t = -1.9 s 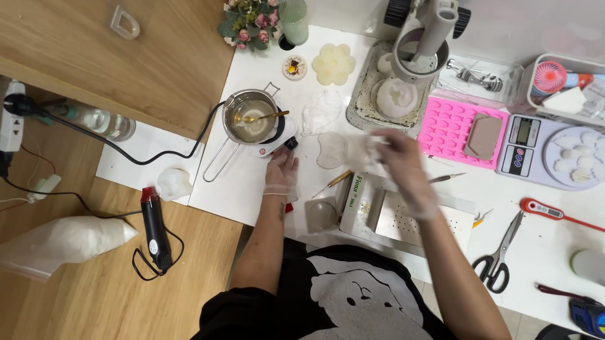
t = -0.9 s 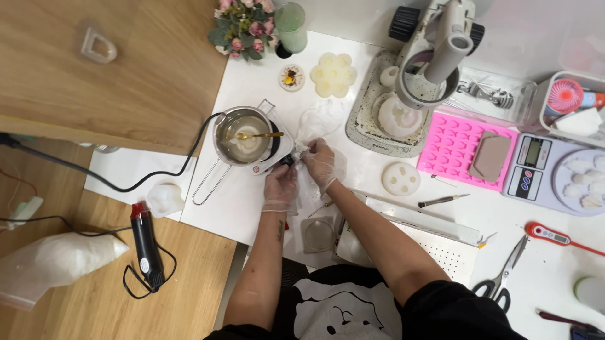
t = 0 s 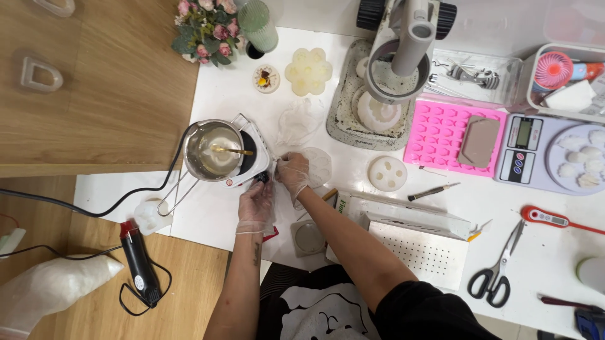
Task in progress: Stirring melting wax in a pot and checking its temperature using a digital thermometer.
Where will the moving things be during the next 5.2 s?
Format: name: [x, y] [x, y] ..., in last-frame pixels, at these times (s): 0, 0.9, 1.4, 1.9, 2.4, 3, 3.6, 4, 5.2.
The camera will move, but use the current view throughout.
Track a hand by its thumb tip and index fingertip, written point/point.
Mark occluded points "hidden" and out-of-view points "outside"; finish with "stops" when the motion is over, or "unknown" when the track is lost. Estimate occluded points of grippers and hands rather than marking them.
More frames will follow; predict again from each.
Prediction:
small white electric hot plate: [248, 156] [249, 158] [238, 171] stops
left hand: [260, 185]/[260, 176] [260, 186]/[259, 177] [243, 224]/[242, 215] [270, 214]/[267, 204] [245, 251]/[244, 242] [248, 264]/[228, 237] [277, 300]/[269, 294] [277, 282]/[278, 280] [243, 282]/[259, 278]
right hand: [277, 158]/[277, 163] [284, 167]/[283, 156] [312, 191]/[310, 186] [321, 191]/[323, 189] [277, 178]/[281, 169] [275, 219]/[271, 218] [309, 269]/[299, 254] [304, 286]/[299, 274] [279, 300]/[276, 286]

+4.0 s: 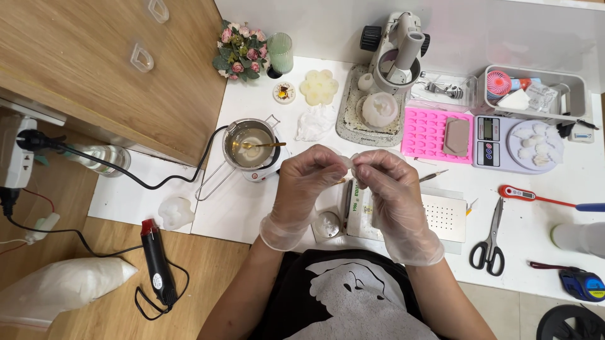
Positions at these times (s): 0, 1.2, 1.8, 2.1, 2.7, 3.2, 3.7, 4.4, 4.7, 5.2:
gold stirring spoon: [264, 144] [264, 144] [264, 144] [264, 144] [264, 144] [253, 133] [236, 142] [233, 150] stops
left hand: [342, 170]/[342, 169] [319, 170]/[330, 165] [238, 142]/[243, 142] [235, 140]/[239, 137] [185, 198]/[185, 190] [195, 191]/[186, 188] [204, 177]/[206, 176] [219, 186]/[206, 167] stops
right hand: [361, 170]/[357, 162] [345, 179]/[343, 170] [365, 167]/[362, 162] [364, 170]/[361, 162] [281, 138]/[294, 130] [263, 132]/[275, 134] [256, 144]/[260, 143] [252, 154]/[256, 155] [256, 157]/[259, 158] [253, 156]/[253, 154]

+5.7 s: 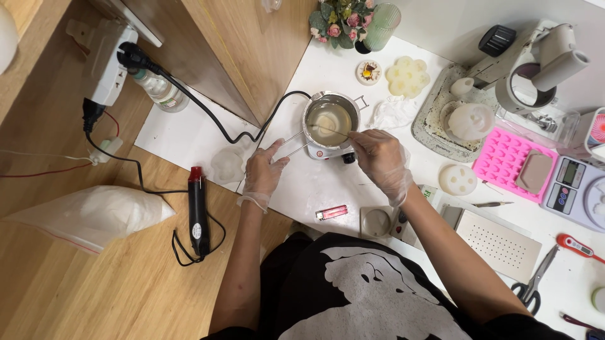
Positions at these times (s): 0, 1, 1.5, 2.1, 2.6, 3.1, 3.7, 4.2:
gold stirring spoon: [332, 131] [333, 136] [340, 121] [352, 116] [346, 137] [348, 124] stops
right hand: [353, 142]/[351, 135] [359, 146]/[354, 139] [357, 127]/[354, 121] [370, 121]/[367, 114] [365, 132]/[363, 134] [378, 125]/[370, 126] [368, 123]/[367, 122] [377, 125]/[371, 125]

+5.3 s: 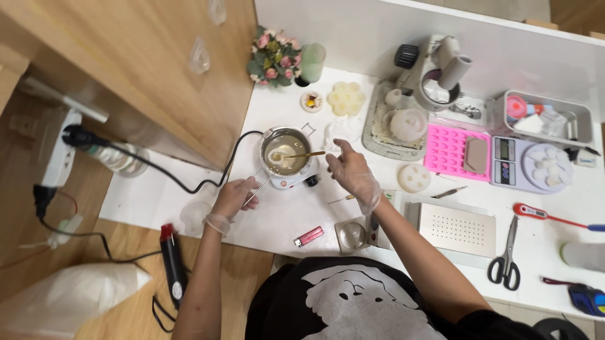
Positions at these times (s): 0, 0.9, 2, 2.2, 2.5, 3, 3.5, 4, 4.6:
steel melting pot with wire handle: [285, 152] [281, 149] [456, 192] [442, 180] [347, 164] [256, 193] [247, 197] [240, 184] [239, 154]
green ribbed glass: [312, 62] [312, 62] [312, 62] [312, 62] [312, 62] [312, 62] [306, 58] [306, 62] [280, 110]
left hand: [254, 179]/[258, 188] [252, 177]/[258, 194] [399, 208]/[396, 226] [388, 202]/[386, 220] [311, 202]/[318, 223] [241, 239]/[256, 253] [233, 257]/[249, 270] [231, 243]/[247, 256] [228, 213]/[247, 226]
right hand: [328, 156]/[336, 141] [391, 213]/[387, 205] [539, 311]/[549, 286] [534, 302]/[543, 281] [499, 243]/[499, 224] [381, 168]/[378, 150] [307, 69]/[314, 36] [297, 69]/[312, 42] [280, 127]/[274, 87]

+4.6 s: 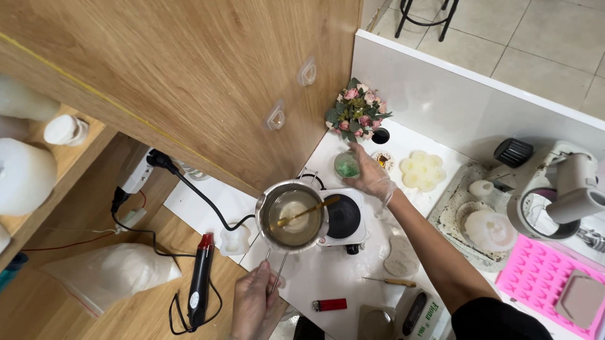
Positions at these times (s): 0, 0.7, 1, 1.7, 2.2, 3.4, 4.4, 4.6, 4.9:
steel melting pot with wire handle: [292, 216] [341, 158] [344, 156] stops
black power plug with cord: [159, 159] [159, 159] [159, 159] [159, 159] [159, 159] [159, 159] [209, 228] [241, 250] [241, 250]
left hand: [264, 262]/[278, 283] [310, 184]/[311, 202] [315, 182]/[316, 197] [301, 184]/[309, 195] [277, 259]/[291, 265] [170, 197]/[153, 192] [165, 163]/[144, 147] [174, 177]/[137, 155] [209, 246]/[164, 233]
right hand: [343, 183]/[350, 143] [427, 225]/[448, 203] [453, 242]/[469, 223] [455, 253]/[468, 234] [466, 285]/[472, 266] [415, 303]/[411, 284] [219, 236]/[227, 241] [247, 276]/[248, 234] [267, 289]/[271, 249]

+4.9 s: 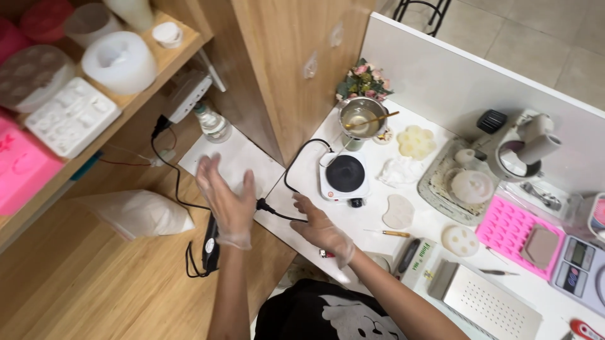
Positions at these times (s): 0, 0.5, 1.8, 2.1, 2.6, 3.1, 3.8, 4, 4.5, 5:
left hand: [251, 171]/[216, 152] [310, 182]/[292, 159] [398, 201]/[396, 177] [403, 209]/[405, 186] [411, 224]/[413, 202] [436, 224]/[435, 209] [453, 193]/[446, 175] [462, 187]/[458, 178] [462, 187]/[455, 177] [451, 189]/[439, 180]
right hand: [292, 225]/[296, 193] [369, 242]/[362, 228] outside outside [557, 205]/[546, 192] [537, 194]/[535, 185] [479, 199]/[479, 190] [479, 200]/[479, 190] [483, 193]/[485, 180] [518, 203]/[519, 193]

